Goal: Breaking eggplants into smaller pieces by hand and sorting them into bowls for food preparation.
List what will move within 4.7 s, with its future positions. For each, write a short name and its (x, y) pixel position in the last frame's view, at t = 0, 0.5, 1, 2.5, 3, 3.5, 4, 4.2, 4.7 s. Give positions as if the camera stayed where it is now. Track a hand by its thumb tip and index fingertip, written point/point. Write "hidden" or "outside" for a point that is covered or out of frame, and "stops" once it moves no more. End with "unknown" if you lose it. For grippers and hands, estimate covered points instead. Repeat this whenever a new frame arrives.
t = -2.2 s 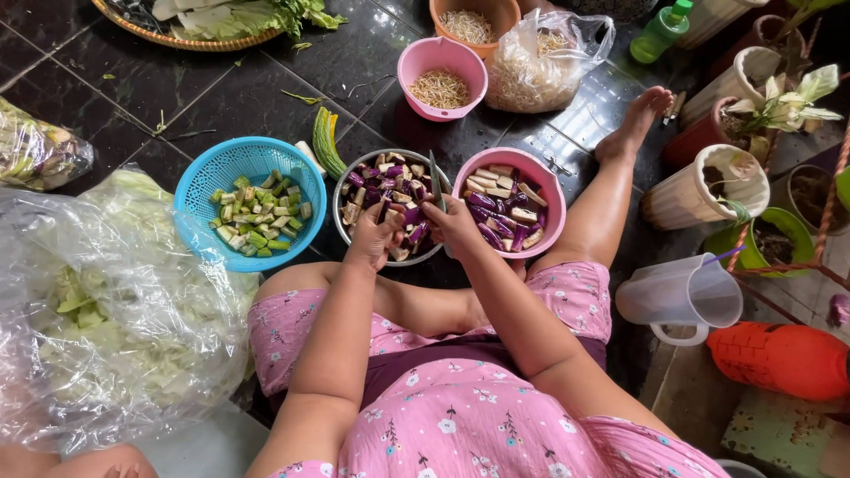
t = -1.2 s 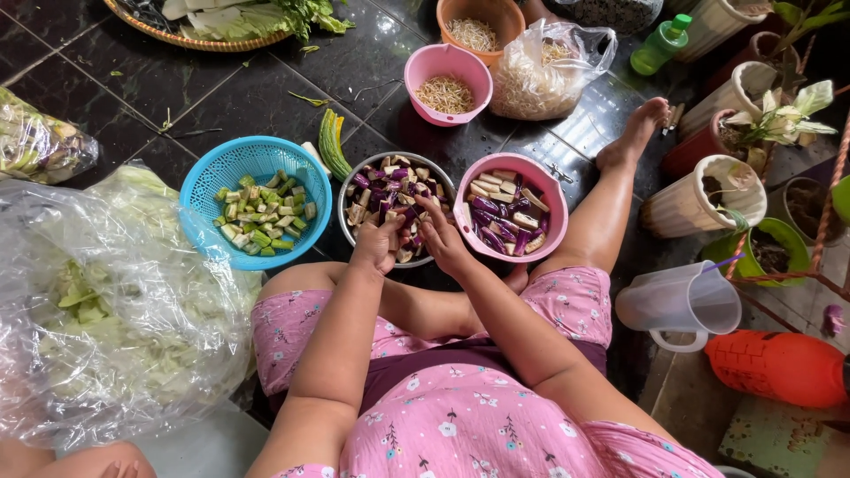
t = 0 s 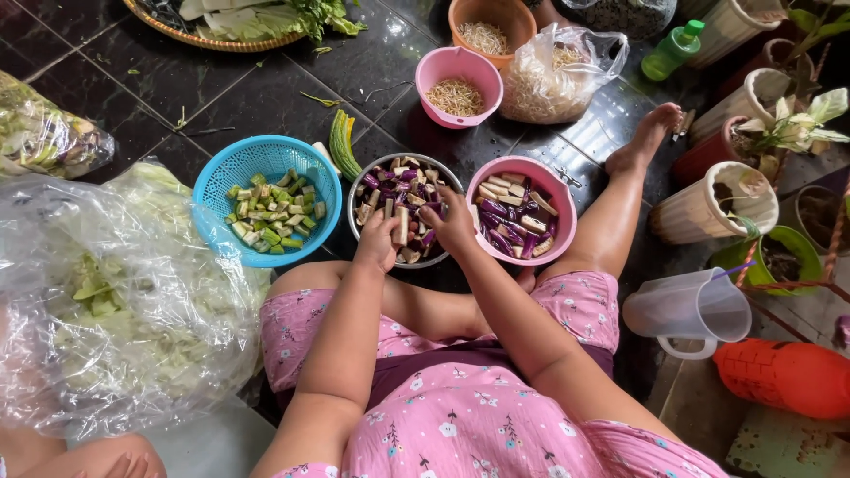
small kitchen knife: (440, 202) (427, 200) (417, 211) (414, 212) (426, 192) (402, 205) stops
handful of eggplant strips: (397, 220) (411, 210) (406, 207) (402, 214) (383, 207) (392, 208) stops
left hand: (400, 217)/(399, 210) (412, 213)/(405, 210) (408, 210)/(401, 210) (413, 217)/(406, 216) (395, 214)/(393, 207) (398, 213)/(396, 198) (403, 219)/(398, 206) (403, 220)/(398, 208) (406, 222)/(391, 188)
right hand: (421, 206)/(437, 187) (435, 201)/(430, 187) (428, 216)/(418, 190) (422, 211)/(420, 212) (427, 196)/(434, 199) (416, 213)/(405, 187) (409, 213)/(400, 180) (410, 217)/(402, 190) (411, 215)/(405, 195)

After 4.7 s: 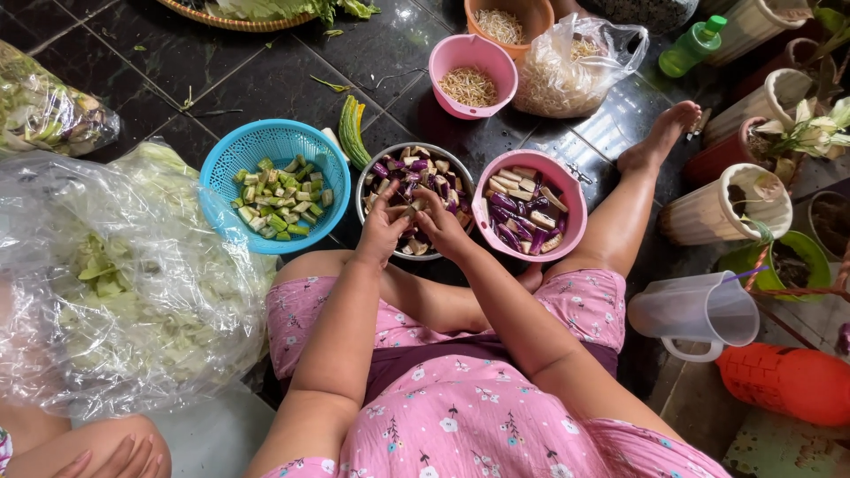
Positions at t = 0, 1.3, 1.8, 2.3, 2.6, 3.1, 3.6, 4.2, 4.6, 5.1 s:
small kitchen knife: (405, 203) hidden hidden (587, 219) (586, 223) (586, 222) (596, 222) stops
left hand: (411, 217)/(397, 182) (390, 199)/(385, 196) (401, 213)/(391, 204) (436, 287)/(418, 289) (457, 287)/(423, 288) (456, 289)/(427, 289) (455, 277)/(434, 265) (522, 192)/(528, 180) (523, 209)/(522, 198) (524, 203)/(524, 187)
right hand: (417, 211)/(411, 190) (419, 200)/(424, 193) (540, 219)/(543, 203) (587, 229)/(585, 221) (587, 233)/(581, 223) (585, 234)/(577, 225) (592, 235)/(583, 225) (611, 232)/(601, 222) (606, 231)/(592, 223) (603, 229)/(590, 220)

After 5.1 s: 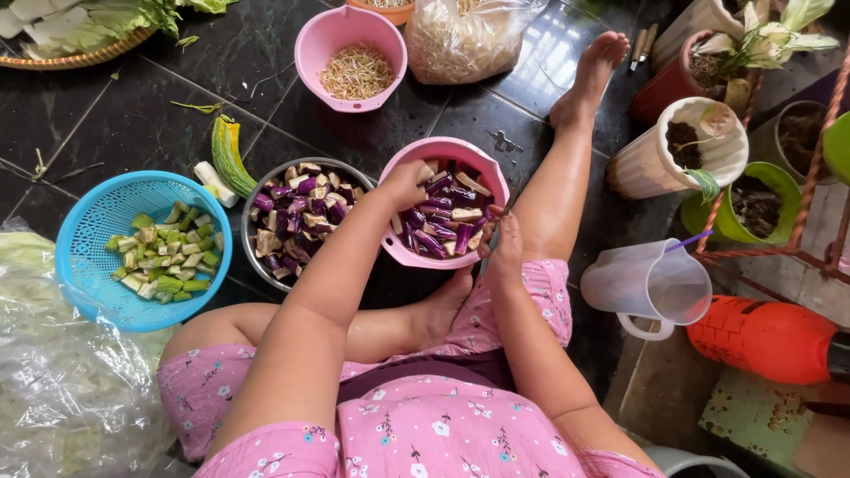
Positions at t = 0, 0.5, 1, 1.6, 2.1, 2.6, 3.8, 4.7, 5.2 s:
small kitchen knife: (505, 210) (504, 213) (504, 213) (503, 211) (498, 198) (475, 199) (490, 194) (287, 217) (280, 237)
handful of eggplant strips: hidden hidden hidden (448, 201) (439, 204) (445, 214) (442, 205) (267, 235) (277, 236)
left hand: (427, 195)/(425, 175) (435, 223)/(431, 209) (439, 202)/(439, 185) (446, 210)/(440, 206) (447, 217)/(444, 199) (446, 226)/(449, 214) (444, 221)/(446, 194) (261, 238)/(265, 229) (276, 229)/(281, 229)
right hand: (507, 215)/(493, 206) (508, 216)/(494, 207) (510, 214)/(497, 206) (508, 211)/(495, 203) (486, 212)/(482, 202) (458, 218)/(480, 188) (457, 197)/(479, 188) (301, 241)/(291, 211) (291, 249)/(276, 219)

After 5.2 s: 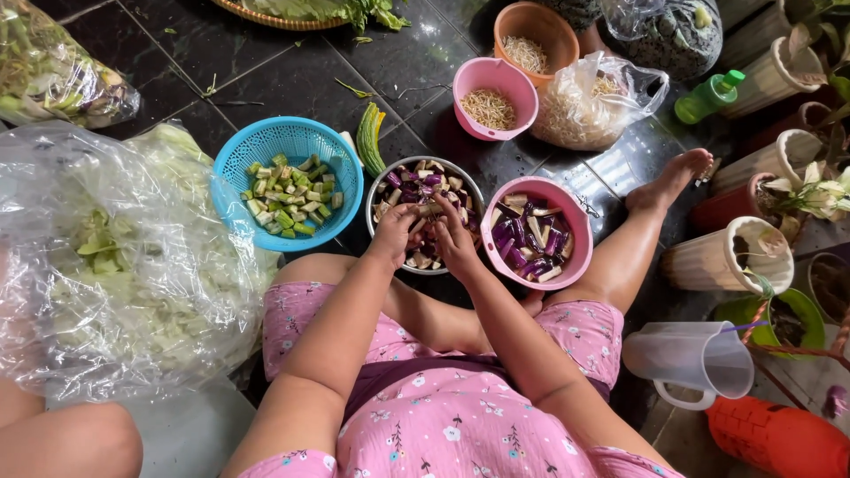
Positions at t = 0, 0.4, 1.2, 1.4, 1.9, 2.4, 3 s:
left hand: (419, 205)/(424, 206) (421, 207)/(423, 213) (419, 207)/(422, 211) (423, 209)/(424, 213) (424, 214)/(431, 216) (423, 218)/(425, 223) (408, 200)/(397, 190)
right hand: (439, 222)/(435, 194) (444, 224)/(439, 196) (439, 222)/(434, 201) (440, 219)/(435, 204) (434, 216)/(437, 211) (441, 206)/(445, 207) (438, 196)/(441, 197)

